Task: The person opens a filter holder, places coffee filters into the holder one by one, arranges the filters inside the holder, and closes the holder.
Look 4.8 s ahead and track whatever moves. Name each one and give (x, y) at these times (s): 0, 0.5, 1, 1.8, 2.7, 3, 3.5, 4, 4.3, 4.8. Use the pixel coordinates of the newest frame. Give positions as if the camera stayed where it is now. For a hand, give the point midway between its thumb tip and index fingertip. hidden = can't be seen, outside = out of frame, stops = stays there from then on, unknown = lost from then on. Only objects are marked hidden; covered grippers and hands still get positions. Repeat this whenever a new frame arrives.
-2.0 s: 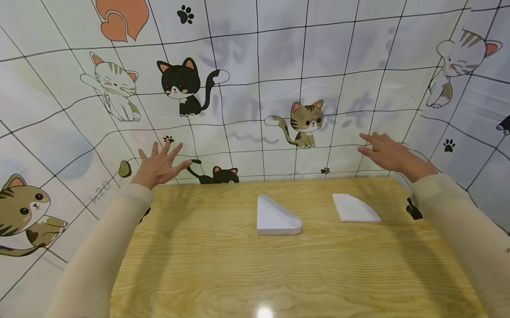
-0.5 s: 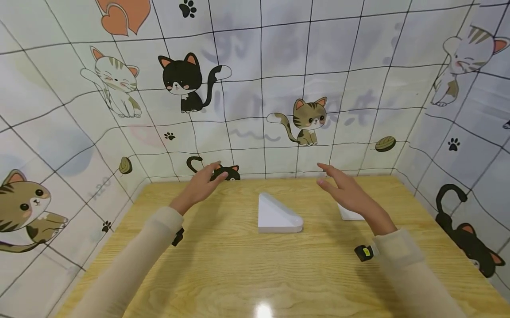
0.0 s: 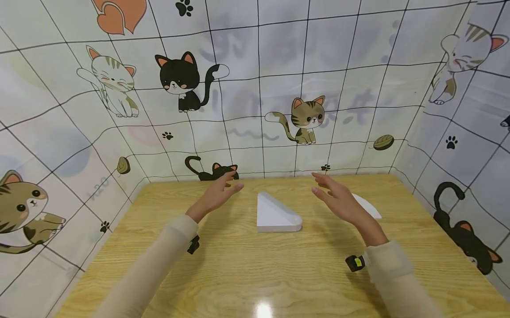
left hand: (243, 177) (257, 189) (265, 195) (269, 199) (269, 196) (267, 194) (265, 195) (266, 199) (267, 202) (268, 204)
right hand: (316, 180) (314, 182) (309, 184) (309, 184) (308, 186) (307, 186) (298, 191) (282, 196) (278, 199) (276, 201)

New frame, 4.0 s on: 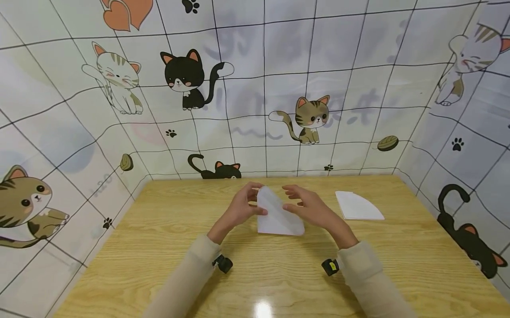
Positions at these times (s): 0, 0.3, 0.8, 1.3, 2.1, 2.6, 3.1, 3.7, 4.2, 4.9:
left hand: (269, 199) (270, 201) (271, 204) (271, 206) (275, 213) (276, 215) stops
right hand: (286, 196) (281, 199) (279, 201) (277, 205) (277, 207) (275, 207) (273, 206) stops

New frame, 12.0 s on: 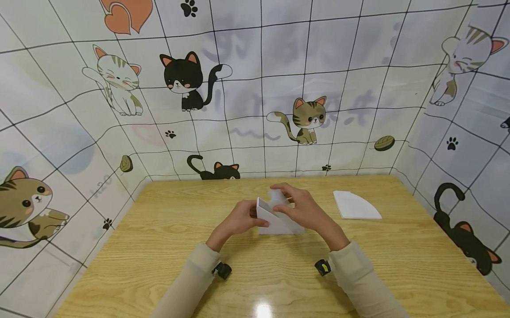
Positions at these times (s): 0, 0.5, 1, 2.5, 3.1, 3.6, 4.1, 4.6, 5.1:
right hand: (274, 198) (275, 197) (275, 198) (277, 197) (279, 197) (280, 197) (281, 197) stops

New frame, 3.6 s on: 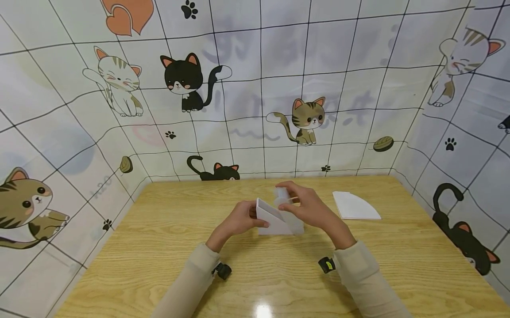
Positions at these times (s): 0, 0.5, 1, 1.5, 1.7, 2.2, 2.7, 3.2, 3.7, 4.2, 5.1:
right hand: (280, 197) (281, 197) (283, 197) (285, 196) (286, 196) (288, 196) (289, 195) (289, 195) (291, 195) stops

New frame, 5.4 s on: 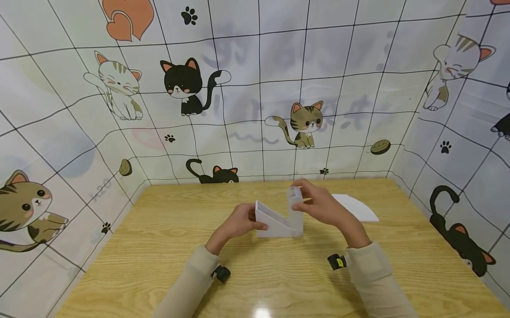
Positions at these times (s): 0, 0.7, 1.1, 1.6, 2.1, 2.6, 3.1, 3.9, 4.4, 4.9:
right hand: (295, 198) (297, 197) (298, 197) (301, 197) (303, 197) (305, 197) (306, 197) (309, 198) stops

